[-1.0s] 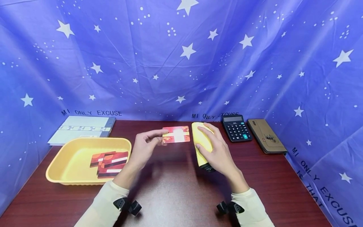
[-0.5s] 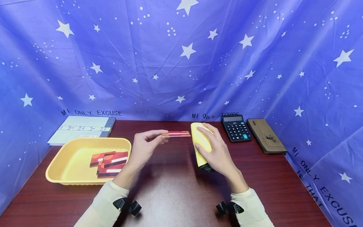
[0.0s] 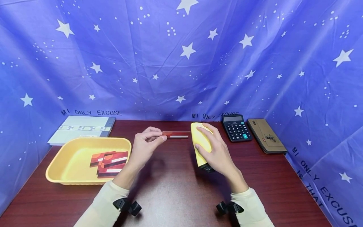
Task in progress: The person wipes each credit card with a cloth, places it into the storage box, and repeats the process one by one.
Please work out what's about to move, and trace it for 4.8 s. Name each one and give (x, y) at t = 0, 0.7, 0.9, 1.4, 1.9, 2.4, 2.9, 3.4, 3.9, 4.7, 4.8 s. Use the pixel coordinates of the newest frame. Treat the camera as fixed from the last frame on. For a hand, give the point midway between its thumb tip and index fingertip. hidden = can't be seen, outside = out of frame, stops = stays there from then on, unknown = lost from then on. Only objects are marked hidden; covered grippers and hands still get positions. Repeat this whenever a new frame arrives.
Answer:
yellow and black card reader: (201, 147) (201, 147) (201, 147) (197, 149) (195, 150) (190, 153) (185, 156) (188, 154) (196, 150) (201, 147) (201, 147)
left hand: (168, 137) (168, 134) (168, 134) (169, 135) (171, 136) (174, 138) (176, 139) (176, 140) (174, 139) (169, 135) (169, 135)
right hand: (199, 138) (199, 138) (199, 138) (194, 140) (192, 142) (186, 146) (181, 149) (185, 147) (192, 141) (198, 138) (199, 138)

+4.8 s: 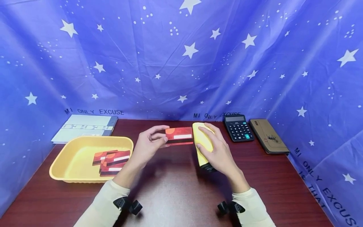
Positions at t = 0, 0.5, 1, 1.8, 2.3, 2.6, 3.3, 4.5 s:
red credit card: (179, 136) (163, 133) (136, 134) (111, 146) (109, 153) (107, 154) (106, 158) (111, 159)
yellow and black card reader: (203, 147) (203, 146) (203, 147) (203, 147) (203, 147) (203, 147) hidden (230, 160)
left hand: (171, 134) (154, 130) (126, 131) (100, 144) (100, 149) (99, 151) (94, 154) (123, 141)

